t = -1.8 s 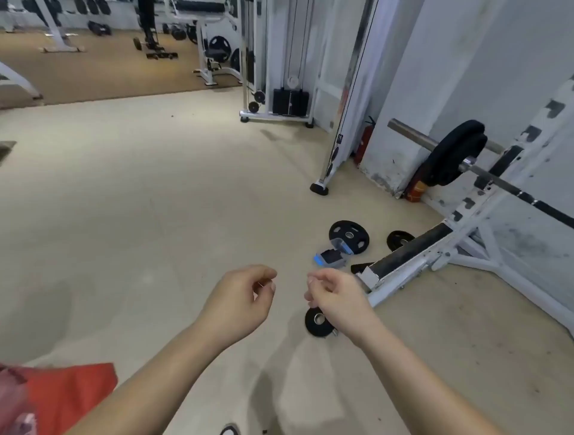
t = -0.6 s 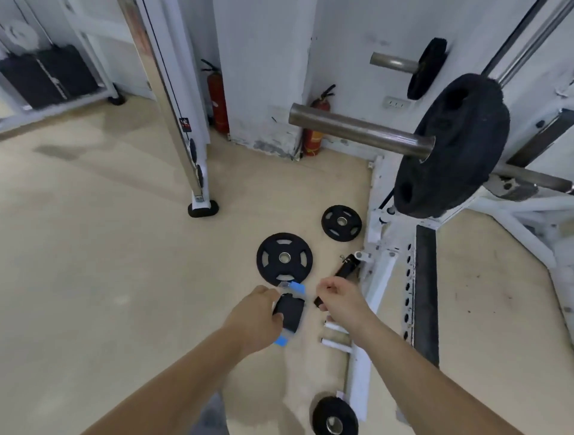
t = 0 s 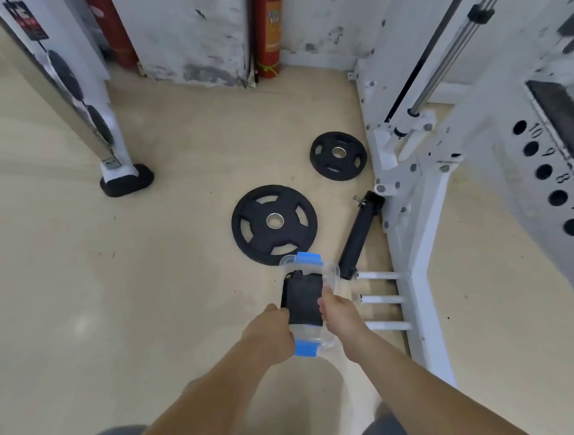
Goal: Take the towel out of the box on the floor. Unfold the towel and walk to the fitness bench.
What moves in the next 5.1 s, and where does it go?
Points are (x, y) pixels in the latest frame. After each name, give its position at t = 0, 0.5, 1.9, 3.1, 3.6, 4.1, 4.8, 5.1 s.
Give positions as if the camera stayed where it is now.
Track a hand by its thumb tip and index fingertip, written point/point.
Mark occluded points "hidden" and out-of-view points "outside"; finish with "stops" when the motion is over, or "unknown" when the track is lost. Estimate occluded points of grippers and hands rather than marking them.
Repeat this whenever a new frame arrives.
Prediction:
left hand: (287, 331)/(285, 323) (272, 320)/(278, 288) unknown
right hand: (324, 289)/(315, 306) (308, 303)/(314, 302) unknown

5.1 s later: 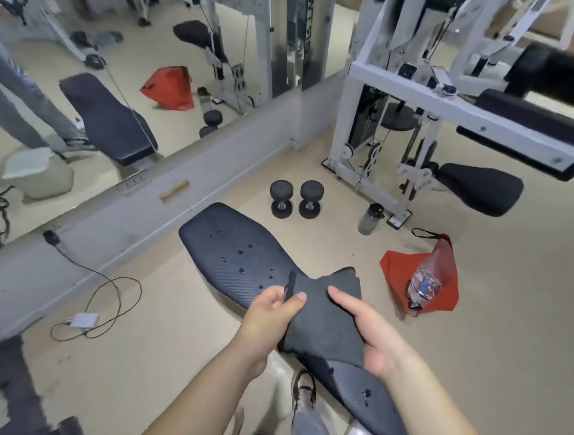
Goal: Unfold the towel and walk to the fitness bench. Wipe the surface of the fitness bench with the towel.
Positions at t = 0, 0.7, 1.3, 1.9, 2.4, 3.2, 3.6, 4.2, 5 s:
grey towel: (325, 320) (261, 217) (238, 221) (242, 218) (215, 241) (208, 231) (201, 229) (203, 221) (200, 242)
left hand: (306, 296)/(299, 306) (221, 223)/(224, 223) (200, 226)/(201, 226) (206, 234)/(207, 230) (191, 243)/(195, 236) (184, 241)/(186, 233) (184, 241)/(182, 231) (183, 241)/(182, 232) (183, 242)/(185, 241)
right hand: (328, 291)/(316, 290) (264, 200)/(265, 199) (241, 210)/(245, 210) (241, 222)/(244, 220) (213, 250)/(211, 238) (205, 241)/(203, 228) (195, 239)/(195, 226) (196, 230)/(195, 218) (195, 253)/(192, 240)

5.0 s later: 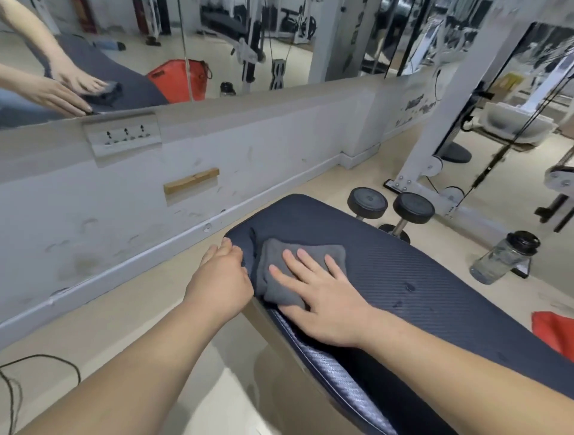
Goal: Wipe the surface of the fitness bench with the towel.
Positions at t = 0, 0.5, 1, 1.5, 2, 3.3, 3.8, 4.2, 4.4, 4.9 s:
grey towel: (298, 269) (325, 267) (378, 266) (390, 346) (390, 302) (368, 369) (385, 337) (467, 290) (480, 309) (477, 296)
left hand: (238, 268)/(239, 267) (260, 289)/(265, 281) (290, 291)/(298, 276) (340, 307)/(345, 305) (315, 331)/(318, 330) (305, 320)/(311, 334) (328, 315)/(340, 326) (369, 316)/(382, 329) (375, 320)/(388, 334) (370, 318)/(389, 328)
right hand: (282, 300)/(271, 262) (306, 293)/(299, 259) (373, 288)/(361, 257) (388, 392)/(362, 339) (374, 334)/(361, 293) (369, 422)/(340, 362) (382, 382)/(357, 331) (459, 313)/(450, 278) (448, 326)/(444, 290) (460, 313)/(455, 281)

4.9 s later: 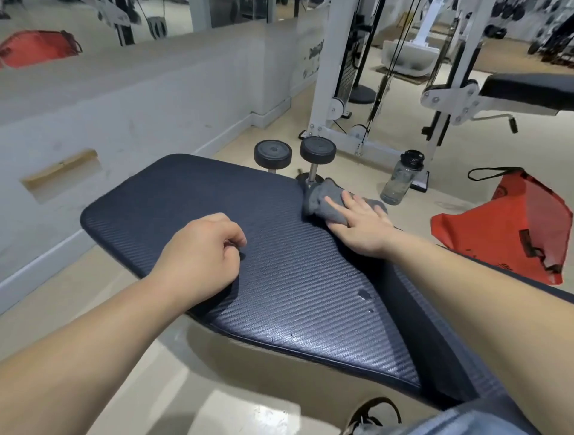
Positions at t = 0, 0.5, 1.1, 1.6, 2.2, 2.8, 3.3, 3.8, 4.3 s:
grey towel: (339, 204) (298, 302) (353, 264) (370, 258) (374, 243) (323, 270) (303, 295) (312, 316) (387, 291)
left hand: (224, 245)/(244, 249) (276, 227)/(298, 228) (349, 290)/(364, 259) (372, 283)/(389, 256) (370, 257)/(391, 239) (289, 284)/(328, 266) (260, 303)/(306, 285) (286, 335)/(331, 307) (391, 311)/(396, 304)
right hand: (327, 223)/(324, 197) (325, 329)/(284, 301) (348, 310)/(324, 262) (449, 255)/(432, 249) (447, 249)/(438, 232) (402, 246)/(395, 233) (350, 238)/(348, 218) (337, 249)/(334, 241) (462, 254)/(456, 264)

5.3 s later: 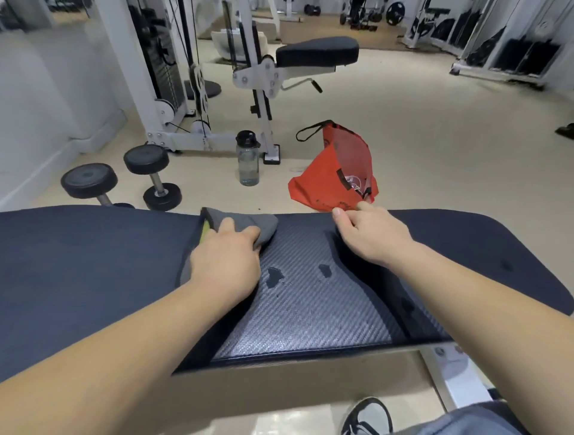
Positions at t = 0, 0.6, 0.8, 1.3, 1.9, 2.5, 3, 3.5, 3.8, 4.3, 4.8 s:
grey towel: (233, 235) (310, 281) (291, 242) (299, 233) (233, 241) (251, 270) (242, 298) (334, 283) (334, 252) (380, 256) (374, 227)
left hand: (256, 242)/(254, 235) (325, 308)/(338, 286) (285, 264)/(299, 240) (301, 253)/(316, 232) (244, 258)/(261, 237) (193, 293)/(225, 287) (190, 276)/(219, 275) (339, 322)/(329, 289) (327, 270)/(321, 260) (402, 274)/(382, 265) (406, 241)/(376, 234)
right hand: (338, 208)/(340, 233) (336, 205)/(338, 232) (336, 205)/(340, 237) (341, 199)/(356, 232) (309, 229)/(299, 223) (251, 291)/(252, 267) (240, 326)/(232, 299) (364, 274)/(349, 267) (455, 257)/(444, 256) (564, 268)/(543, 279) (566, 265)/(542, 275)

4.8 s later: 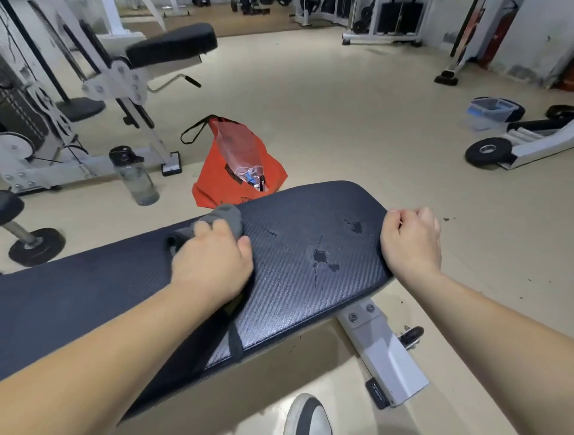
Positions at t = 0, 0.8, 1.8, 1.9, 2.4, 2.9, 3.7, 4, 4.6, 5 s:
grey towel: (211, 229) (292, 212) (347, 199) (364, 218) (366, 217) (373, 239) (338, 230) (277, 189) (268, 323) (189, 315)
left hand: (245, 234)/(221, 233) (312, 232)/(297, 223) (366, 223)/(363, 209) (363, 242)/(375, 222) (365, 240)/(382, 217) (394, 268)/(401, 244) (339, 258)/(351, 234) (288, 206)/(284, 194) (267, 340)/(282, 320) (176, 263)/(207, 266)
right hand: (399, 211)/(390, 225) (403, 213)/(388, 226) (412, 210)/(393, 218) (413, 210)/(399, 222) (413, 211)/(405, 221) (429, 213)/(417, 224) (407, 214)/(398, 225) (378, 207)/(376, 216) (299, 239)/(304, 254) (229, 283)/(230, 263)

